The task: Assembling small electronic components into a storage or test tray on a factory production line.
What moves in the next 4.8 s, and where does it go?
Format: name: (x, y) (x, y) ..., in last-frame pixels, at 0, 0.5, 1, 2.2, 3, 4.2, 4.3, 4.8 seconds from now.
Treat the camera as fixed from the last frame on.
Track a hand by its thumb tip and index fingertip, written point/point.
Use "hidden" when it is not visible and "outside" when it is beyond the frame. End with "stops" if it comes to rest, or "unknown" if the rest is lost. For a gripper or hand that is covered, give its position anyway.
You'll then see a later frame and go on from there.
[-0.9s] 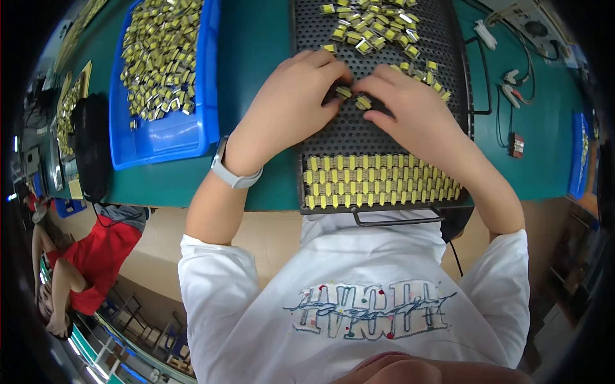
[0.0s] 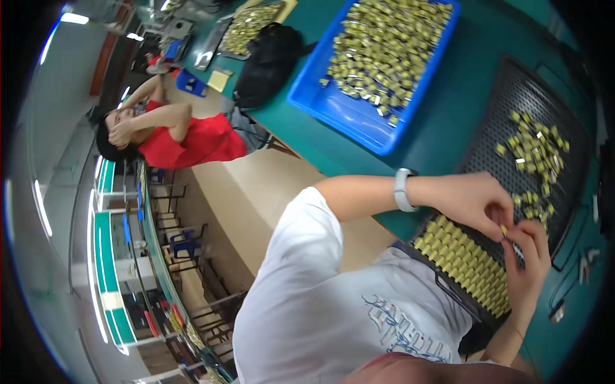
left hand: (496, 239)/(501, 228) (498, 235)/(504, 226) (495, 228)/(500, 223) (491, 225)/(500, 223) (495, 228)/(502, 223) (498, 234)/(503, 228) (498, 234)/(502, 228) (493, 231)/(498, 228)
right hand: (505, 245)/(513, 234) (505, 241)/(509, 229) (500, 238)/(506, 228) (501, 236)/(506, 228) (499, 236)/(506, 226) (498, 240)/(507, 231) (498, 240)/(508, 231) (489, 244)/(502, 231)

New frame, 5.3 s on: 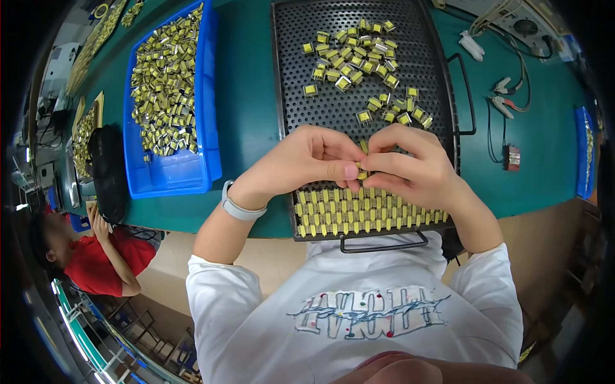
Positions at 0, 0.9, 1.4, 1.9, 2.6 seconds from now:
small yellow transformer component: (361, 173) (363, 170) (343, 135) (342, 150) hidden
small yellow transformer component: (364, 146) (364, 146) (364, 146) (366, 150) (364, 159)
left hand: (356, 174)/(365, 166) (357, 181)/(358, 163) (340, 151)/(343, 131) (340, 161)/(342, 142) (350, 160)/(353, 145)
right hand: (367, 186)/(368, 165) (368, 185)/(366, 160) (373, 162)/(367, 136) (372, 161)/(369, 144) (368, 166)/(367, 151)

